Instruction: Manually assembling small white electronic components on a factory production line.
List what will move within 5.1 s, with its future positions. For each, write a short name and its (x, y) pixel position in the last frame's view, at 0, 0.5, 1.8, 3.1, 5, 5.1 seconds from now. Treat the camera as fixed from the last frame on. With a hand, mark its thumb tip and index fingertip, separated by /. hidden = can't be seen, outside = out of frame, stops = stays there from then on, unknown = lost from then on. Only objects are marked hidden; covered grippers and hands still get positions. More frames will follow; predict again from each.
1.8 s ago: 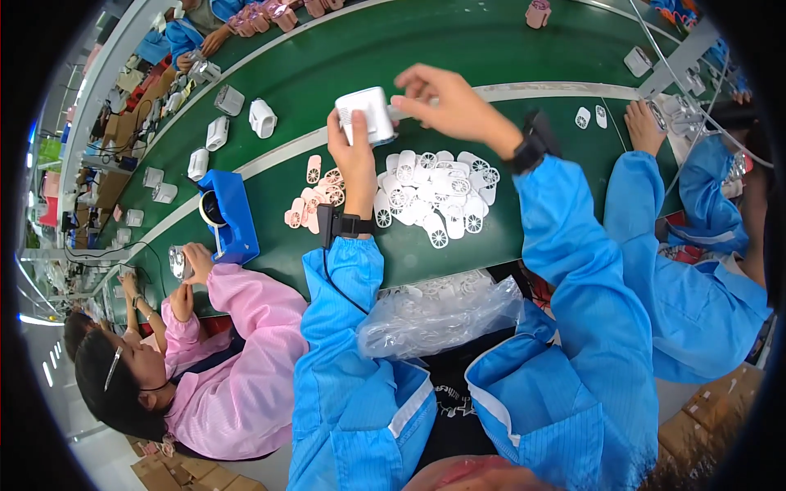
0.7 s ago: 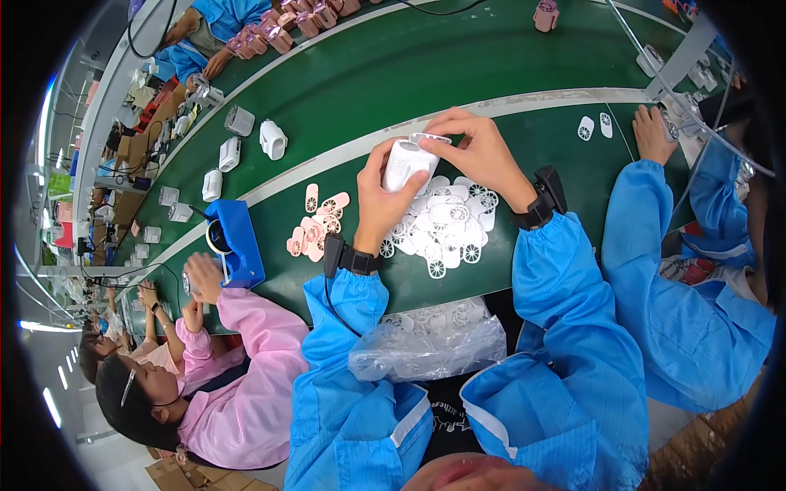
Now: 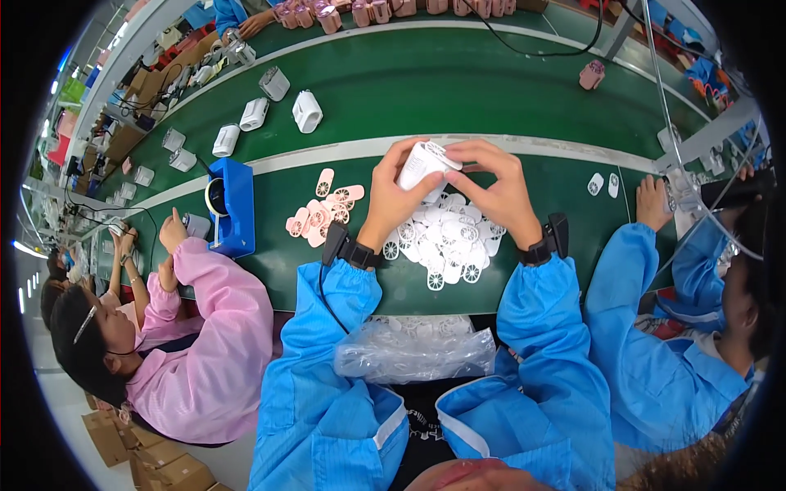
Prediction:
white fan housing: (425, 167) (432, 168) (430, 178) (439, 175) (428, 99) (428, 99)
white oval grille cover: (441, 155) (443, 155) (422, 158) (431, 161) hidden hidden
left hand: (442, 174)/(427, 140) (451, 186)/(432, 142) (385, 169)/(390, 146) (393, 171)/(396, 155) (408, 148)/(394, 129) (408, 147)/(395, 129)
right hand: (454, 170)/(450, 155) (462, 164)/(456, 150) (403, 204)/(424, 151) (422, 186)/(449, 150) (453, 71)/(489, 55) (438, 71)/(473, 54)

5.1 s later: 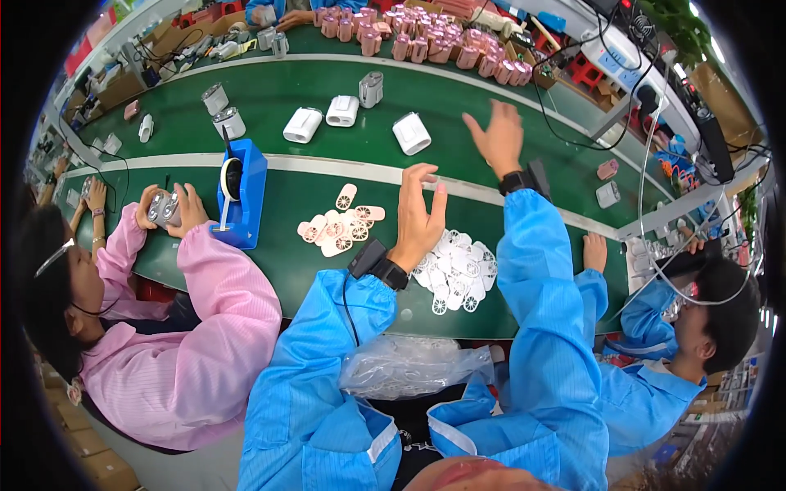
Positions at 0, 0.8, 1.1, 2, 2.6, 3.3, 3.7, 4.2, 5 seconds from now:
white fan housing: (411, 133) (463, 196) (445, 189) (437, 192) (437, 192) (441, 205) (441, 208) (439, 203) (436, 219)
white oval grille cover: hidden hidden hidden (462, 255) (475, 210) (465, 189) (464, 191) (455, 183) hidden
left hand: (441, 187)/(433, 168) (472, 212)/(459, 181) (452, 192)/(441, 177) (440, 179)/(441, 176) (440, 183)/(437, 173) (456, 215)/(444, 180) (458, 219)/(446, 178) (452, 203)/(439, 176) (419, 194)/(420, 185)
right hand: (462, 126)/(492, 118) (467, 203)/(466, 186) (466, 266)/(473, 251) (455, 264)/(464, 251) (470, 221)/(474, 219) (473, 201)/(469, 187) (472, 205)/(467, 192) (454, 223)/(459, 185) (435, 215)/(458, 190)

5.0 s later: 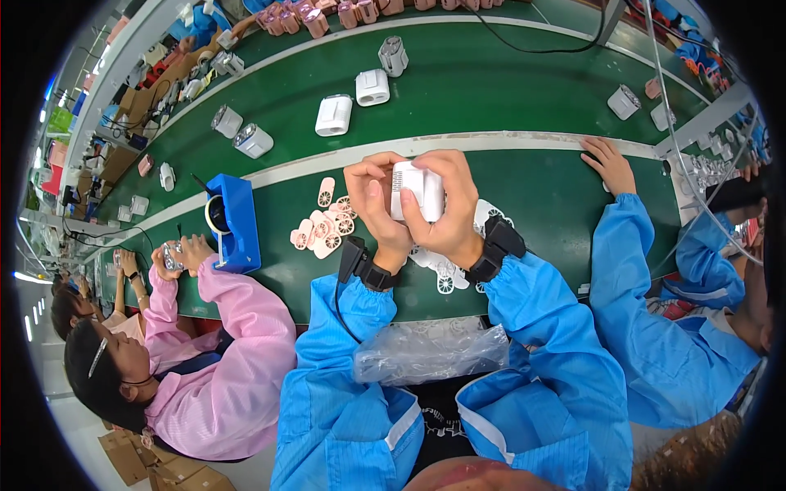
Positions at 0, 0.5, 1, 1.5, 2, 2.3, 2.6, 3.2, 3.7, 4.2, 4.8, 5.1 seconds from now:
white fan housing: (416, 191) (422, 187) (432, 152) (490, 102) hidden hidden hidden hidden hidden hidden hidden hidden
white fan housing: (393, 55) (393, 55) (393, 55) (393, 55) (437, 35) (440, 48) (465, 52) (474, 54) stops
white fan housing: (372, 87) (372, 87) (372, 87) (372, 87) (372, 87) (372, 87) (372, 87) (405, 103) (377, 160) (415, 177) (437, 178) (445, 185)
white oval grille cover: hidden hidden hidden hidden hidden hidden hidden hidden (457, 199) (471, 125) (452, 165) (460, 174)
left hand: (375, 178)/(380, 164) (382, 183)/(381, 164) (402, 155)/(386, 144) (410, 156)/(393, 146) (421, 161)/(408, 156) (418, 158)/(405, 153) (426, 157)/(416, 151) (421, 149)/(392, 130) (412, 148)/(388, 136) (440, 172)/(422, 139) (456, 195)/(440, 154) (464, 207)/(449, 166)
right hand: (405, 192)/(420, 157) (416, 189)/(438, 150) (422, 158)/(435, 134) (458, 76)/(486, 50) (441, 24)/(444, 39) (436, 41)/(457, 38) (449, 55)/(471, 26) (413, 97)/(431, 96) (447, 204)/(455, 180) (475, 141)/(474, 139) (461, 174)/(453, 154) (462, 191)/(463, 174)

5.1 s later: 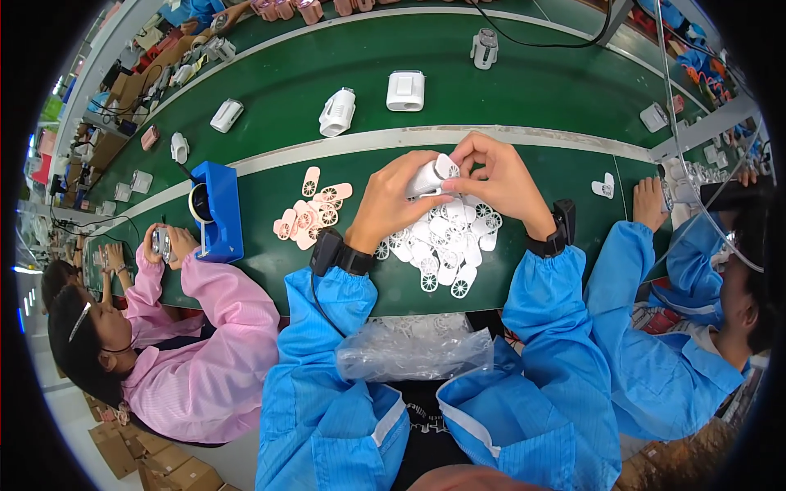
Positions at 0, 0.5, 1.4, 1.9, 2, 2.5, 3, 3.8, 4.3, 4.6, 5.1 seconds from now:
white fan housing: (430, 177) (431, 181) (420, 169) (414, 168) (416, 170) (394, 183) (384, 183) (320, 105) (350, 98) stops
white fan housing: (405, 91) (405, 91) (405, 91) (405, 91) (405, 91) (405, 91) (405, 91) (405, 91) (461, 82) (481, 80) (407, 199)
white oval grille cover: (447, 167) (460, 152) (435, 156) (418, 144) (421, 145) hidden hidden hidden hidden hidden hidden
left hand: (450, 201)/(436, 158) (452, 203)/(439, 159) (445, 191)/(430, 142) (426, 168)/(409, 139) (421, 162)/(409, 139) (372, 165)/(381, 155) (382, 170)/(386, 156) (321, 137)/(314, 128) (347, 138)/(341, 137) (369, 132)/(369, 131) (417, 169)/(435, 156)
right hand: (449, 184)/(451, 167) (452, 156)/(452, 135) (450, 168)/(443, 149) (423, 199)/(425, 145) (414, 205)/(424, 144) (396, 189)/(417, 145) (403, 184)/(420, 153) (335, 139)/(350, 91) (401, 68)/(440, 37) (473, 86)/(494, 71) (428, 209)/(422, 171)

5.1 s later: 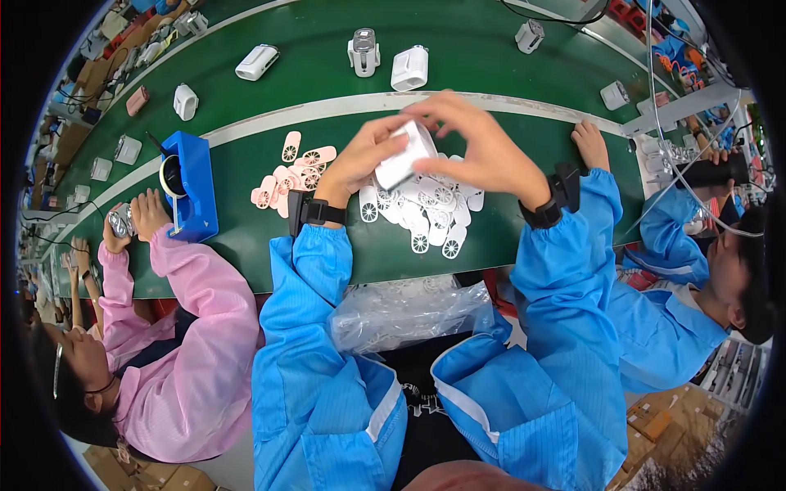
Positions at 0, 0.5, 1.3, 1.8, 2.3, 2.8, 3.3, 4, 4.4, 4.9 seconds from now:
white fan housing: (403, 155) (392, 117) (406, 113) (419, 117) (419, 120) (419, 124) (414, 123) (421, 122) (419, 125) (381, 124)
white oval grille cover: hidden (441, 161) (412, 107) (418, 113) (421, 116) (421, 119) (404, 109) hidden hidden hidden
left hand: (406, 128)/(422, 118) (387, 98)/(399, 98) (411, 129)/(399, 97) (422, 150)/(409, 103) unknown
right hand: (423, 165)/(416, 128) (441, 167)/(451, 160) (424, 133)/(415, 109) (435, 131)/(426, 110) (435, 132)/(426, 113) (435, 138)/(425, 117) (395, 176)/(405, 104) (392, 140)/(424, 96) (407, 129)/(428, 92) (383, 135)/(393, 87)

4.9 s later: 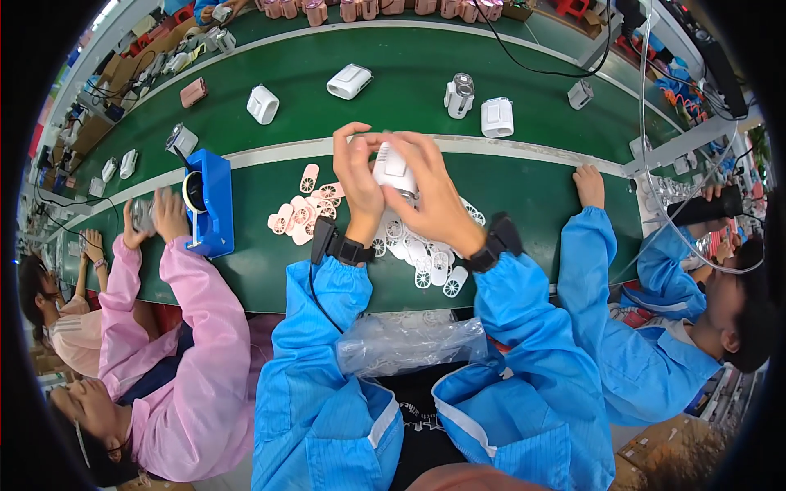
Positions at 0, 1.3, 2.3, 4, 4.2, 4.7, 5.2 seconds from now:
white fan housing: (395, 169) (499, 102) stops
white fan housing: (496, 118) (517, 129) (430, 175) (426, 173) (436, 176) (432, 171) (409, 176)
white oval grille cover: hidden hidden (438, 152) (413, 152) hidden hidden hidden
left hand: (362, 139)/(370, 129) (413, 149)/(407, 134) (438, 179)/(425, 145) (367, 154)/(377, 136) (379, 164)/(384, 147) (382, 164)/(381, 150) (370, 142)/(381, 142)
right hand: (396, 177)/(408, 134) (507, 125)/(518, 122) (448, 151)/(442, 142) (402, 211)/(422, 146) (397, 189)/(426, 144) (410, 179)/(440, 139) (402, 207)/(408, 162)

